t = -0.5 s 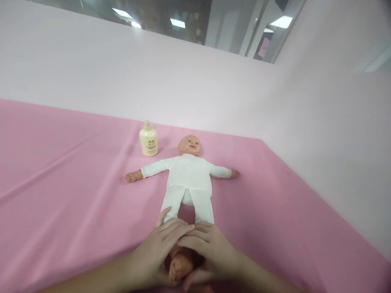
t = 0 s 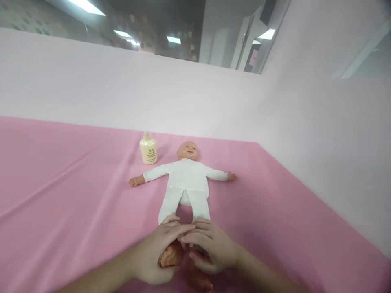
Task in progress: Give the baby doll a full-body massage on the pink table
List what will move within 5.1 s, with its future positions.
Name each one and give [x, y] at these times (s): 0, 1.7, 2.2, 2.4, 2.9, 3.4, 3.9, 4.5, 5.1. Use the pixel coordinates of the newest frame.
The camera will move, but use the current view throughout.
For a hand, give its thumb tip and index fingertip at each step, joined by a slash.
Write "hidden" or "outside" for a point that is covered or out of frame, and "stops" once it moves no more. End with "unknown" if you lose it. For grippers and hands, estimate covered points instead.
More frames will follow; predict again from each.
right hand: [193, 254]/[183, 245] [190, 232]/[189, 230] [194, 232]/[189, 234] [193, 244]/[189, 243] [199, 232]/[201, 233] [198, 232]/[188, 228] [185, 245]/[178, 228] [189, 249]/[182, 234] [183, 260]/[177, 237]

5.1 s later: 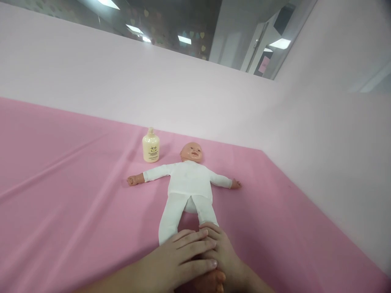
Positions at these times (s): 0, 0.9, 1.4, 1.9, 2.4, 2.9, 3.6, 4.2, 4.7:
left hand: outside/[219, 267] [202, 291]/[221, 265] [211, 283]/[218, 244] [204, 283]/[220, 277] [191, 265]/[216, 269] [183, 265]/[215, 265] outside/[214, 261] [196, 269]/[210, 251] [197, 270]/[208, 248]
right hand: [184, 286]/[178, 255] outside/[190, 268] outside/[188, 264] outside/[193, 268] [196, 268]/[195, 233] [191, 267]/[192, 240] [193, 287]/[195, 243] outside/[193, 241] outside/[192, 236]

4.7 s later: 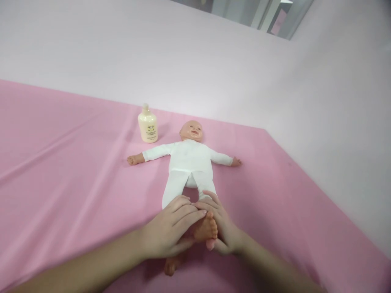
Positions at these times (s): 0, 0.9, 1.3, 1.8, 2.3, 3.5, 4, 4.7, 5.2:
left hand: [197, 233]/[207, 216] [191, 234]/[206, 218] [189, 234]/[207, 218] [197, 237]/[207, 220] [199, 243]/[210, 215] [200, 253]/[215, 217] [199, 275]/[214, 215] [202, 246]/[212, 210] [199, 234]/[205, 203]
right hand: [203, 254]/[192, 207] [216, 249]/[189, 205] [201, 262]/[191, 203] [193, 221]/[188, 203] [192, 232]/[188, 215] [195, 256]/[195, 239] [194, 260]/[199, 242] [218, 237]/[195, 223] [197, 252]/[193, 226]

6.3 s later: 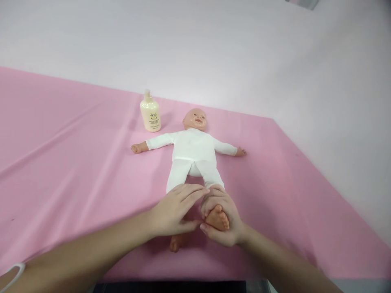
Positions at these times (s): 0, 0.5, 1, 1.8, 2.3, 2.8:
left hand: [200, 222]/[209, 191] [204, 225]/[212, 194] [206, 224]/[213, 197] [206, 223]/[210, 188] [204, 221]/[206, 183] [202, 216]/[207, 184]
right hand: [203, 226]/[209, 218] [207, 222]/[205, 221] [210, 217]/[203, 224] [214, 189]/[207, 197] [200, 223]/[199, 206] [213, 242]/[206, 215]

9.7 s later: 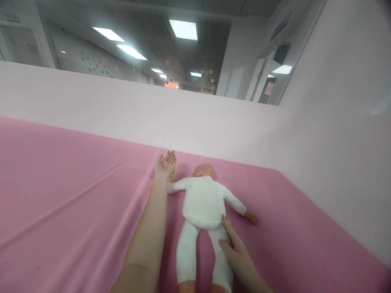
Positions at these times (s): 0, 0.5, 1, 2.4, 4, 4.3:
left hand: [165, 154]/[169, 152] [171, 153]/[170, 153] [173, 153]/[172, 152] [178, 145]/[182, 152] [217, 195]/[220, 186] [209, 196]/[213, 187]
right hand: [221, 239]/[224, 217] [220, 240]/[224, 216] [220, 240]/[224, 214] [227, 227]/[225, 210] unknown

